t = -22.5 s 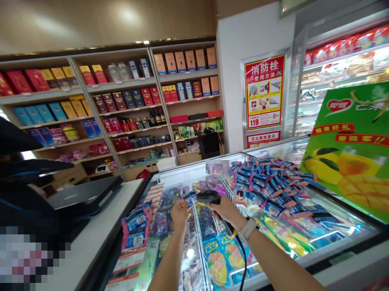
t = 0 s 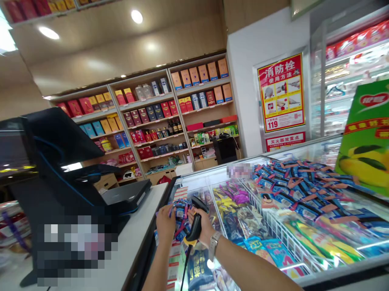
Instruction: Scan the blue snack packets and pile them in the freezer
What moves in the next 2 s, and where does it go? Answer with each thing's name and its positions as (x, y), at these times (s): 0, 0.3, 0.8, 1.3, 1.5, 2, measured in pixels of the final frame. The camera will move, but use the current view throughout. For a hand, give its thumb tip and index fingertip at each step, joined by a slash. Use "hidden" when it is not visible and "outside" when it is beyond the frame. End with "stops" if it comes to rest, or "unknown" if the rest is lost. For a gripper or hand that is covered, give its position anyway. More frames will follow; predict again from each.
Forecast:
black and yellow barcode scanner: (197, 221) (236, 200) (281, 184) (278, 185) (277, 185) (252, 192)
blue snack packet: hidden hidden hidden (261, 180) (261, 178) (237, 183)
left hand: (174, 207)/(175, 204) (209, 194)/(211, 192) (260, 180)/(259, 175) (261, 179)/(258, 179) (263, 179)/(259, 181) (241, 184)/(234, 191)
right hand: (193, 207)/(194, 209) (231, 191)/(232, 191) (279, 176)/(280, 177) (275, 176)/(276, 179) (273, 176)/(275, 181) (247, 181)/(248, 183)

